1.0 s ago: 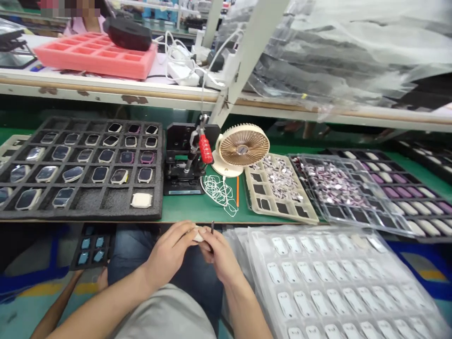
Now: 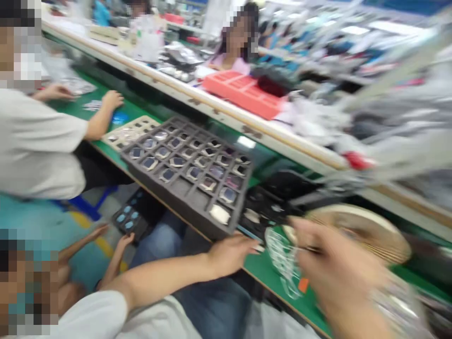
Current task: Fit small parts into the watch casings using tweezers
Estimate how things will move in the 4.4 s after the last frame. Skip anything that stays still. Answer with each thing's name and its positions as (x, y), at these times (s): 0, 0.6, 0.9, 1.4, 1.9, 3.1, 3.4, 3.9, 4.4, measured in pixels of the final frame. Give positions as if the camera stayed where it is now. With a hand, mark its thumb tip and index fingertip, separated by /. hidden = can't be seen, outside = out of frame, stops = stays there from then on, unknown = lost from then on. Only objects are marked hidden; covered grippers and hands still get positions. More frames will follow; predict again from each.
cream smartwatch casing: (258, 249) (255, 263) hidden hidden hidden hidden hidden hidden hidden
cream smartwatch casing: hidden hidden (303, 258) (244, 233) (201, 200) stops
cream smartwatch casing with yellow battery: (167, 175) (167, 175) (167, 175) (167, 175) (167, 175) (169, 173) (176, 175) (242, 263) (249, 273)
black tweezers: hidden hidden hidden (264, 263) hidden hidden (315, 299) (330, 324) (307, 336)
left hand: (253, 253)/(263, 248) (247, 265)/(263, 262) (255, 230)/(271, 229) (260, 236)/(264, 222) (265, 235)/(264, 220) (170, 173)/(171, 164) (180, 178)/(176, 171) (246, 259)/(255, 257) (256, 272)/(263, 269)
right hand: (274, 226)/(264, 224) (261, 228)/(255, 212) (322, 282)/(308, 250) (251, 245)/(251, 227) (357, 194)/(334, 190) (374, 270)/(348, 281) (344, 273)/(296, 278) (288, 291)/(293, 284) (264, 295)/(270, 285)

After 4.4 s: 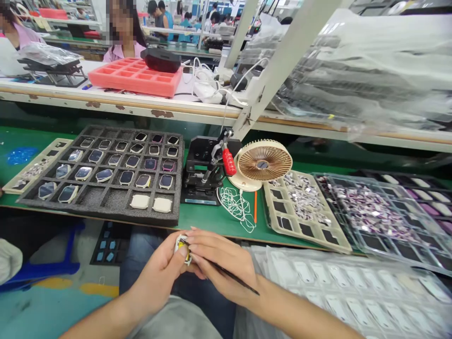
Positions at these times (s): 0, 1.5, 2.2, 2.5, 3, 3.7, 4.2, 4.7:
cream smartwatch casing with yellow battery: (184, 248) (198, 253) (201, 252) (208, 255) (215, 252) (217, 259) (220, 250) (221, 258)
black tweezers: (226, 273) (262, 199) (315, 211) (307, 211) (310, 214) (308, 212) (326, 206) (317, 210)
left hand: (188, 243)/(198, 234) (199, 247)/(205, 243) (201, 245)/(201, 232) (204, 248)/(207, 238) (213, 243)/(215, 238) (217, 250)/(218, 244) (221, 245)/(221, 236) (222, 249)/(222, 243)
right hand: (199, 258)/(190, 252) (247, 199)/(245, 200) (306, 212)/(309, 213) (300, 213)/(304, 212) (303, 215)/(306, 213) (299, 213)/(303, 211) (309, 210)/(314, 214) (305, 211)/(310, 215)

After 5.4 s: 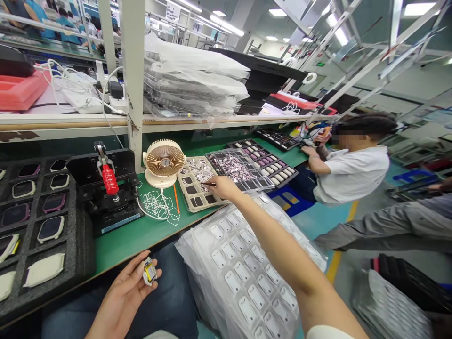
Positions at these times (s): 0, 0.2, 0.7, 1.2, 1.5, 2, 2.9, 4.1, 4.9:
cream smartwatch casing with yellow battery: (150, 272) (146, 262) (136, 257) (130, 260) (130, 261) (115, 268) (108, 282) (126, 274) (165, 287)
black tweezers: (209, 184) (209, 187) (157, 276) (149, 270) (142, 284) (153, 254) (141, 266) (155, 268) (189, 262)
left hand: (145, 264)/(147, 252) (142, 256)/(145, 244) (135, 259)/(131, 250) (130, 264)/(125, 252) (129, 265)/(124, 254) (118, 276)/(104, 270) (115, 289)/(94, 291) (121, 277)/(123, 259) (160, 287)/(166, 268)
right hand: (206, 186)/(207, 186) (199, 191)/(200, 194) (152, 266)/(145, 265) (144, 267)/(142, 267) (143, 271)/(138, 270) (131, 261)/(139, 269) (124, 276)/(133, 285) (148, 276)/(151, 273) (183, 257)/(181, 256)

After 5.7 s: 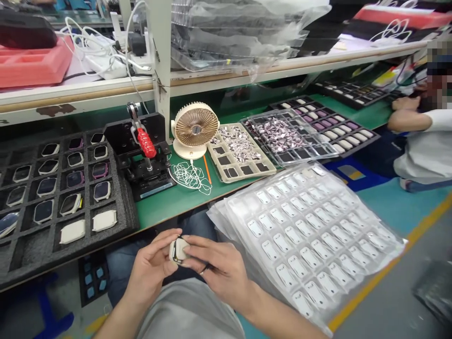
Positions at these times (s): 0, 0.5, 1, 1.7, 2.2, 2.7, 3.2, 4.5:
cream smartwatch casing with yellow battery: (179, 250) (178, 248) (178, 246) (184, 252) (164, 191) (156, 183) (161, 202) hidden
black tweezers: (204, 269) (195, 277) (196, 267) (198, 254) hidden hidden hidden hidden
left hand: (177, 263)/(175, 237) (179, 259)/(174, 235) (173, 245)/(170, 234) (172, 251)/(185, 248) (159, 199)/(164, 190) (155, 194)/(160, 184) (157, 212)/(159, 198) unknown
right hand: (187, 262)/(183, 252) (190, 261)/(180, 249) (180, 254)/(183, 257) (184, 238)/(195, 257) (167, 169)/(161, 153) (146, 146)/(139, 138) (156, 178)/(149, 173) (26, 166)/(21, 168)

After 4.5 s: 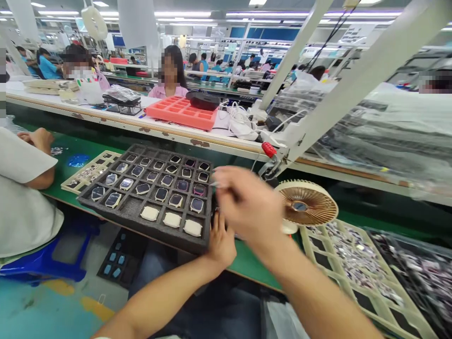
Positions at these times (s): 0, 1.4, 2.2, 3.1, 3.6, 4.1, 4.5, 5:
cream smartwatch casing with yellow battery: (113, 200) (115, 196) (207, 263) (212, 269) (212, 268) (219, 270) (223, 277) (224, 280)
black tweezers: hidden (301, 289) (239, 283) (229, 288) (239, 281) (248, 272) (288, 264) (275, 281)
right hand: (220, 182)/(212, 180) (277, 264)/(264, 254) (220, 267)/(218, 266) (219, 282)/(221, 273) (214, 272)/(221, 277) (235, 263)/(237, 276) (278, 252)/(259, 258) (265, 273)/(252, 275)

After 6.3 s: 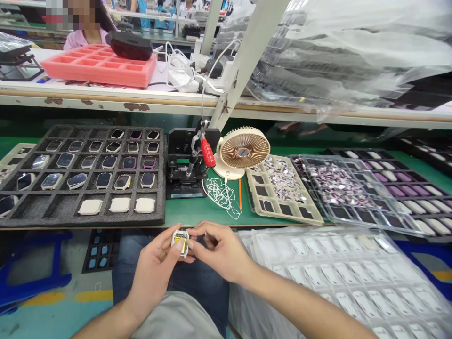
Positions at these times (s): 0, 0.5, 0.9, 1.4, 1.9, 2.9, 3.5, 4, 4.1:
cream smartwatch casing with yellow battery: (181, 243) (180, 238) (177, 241) (177, 243) (178, 242) (177, 236) (177, 235) (176, 238) (176, 239)
black tweezers: (201, 239) (201, 255) (207, 237) (208, 240) (207, 239) (196, 252) (189, 254) (199, 242) (199, 235)

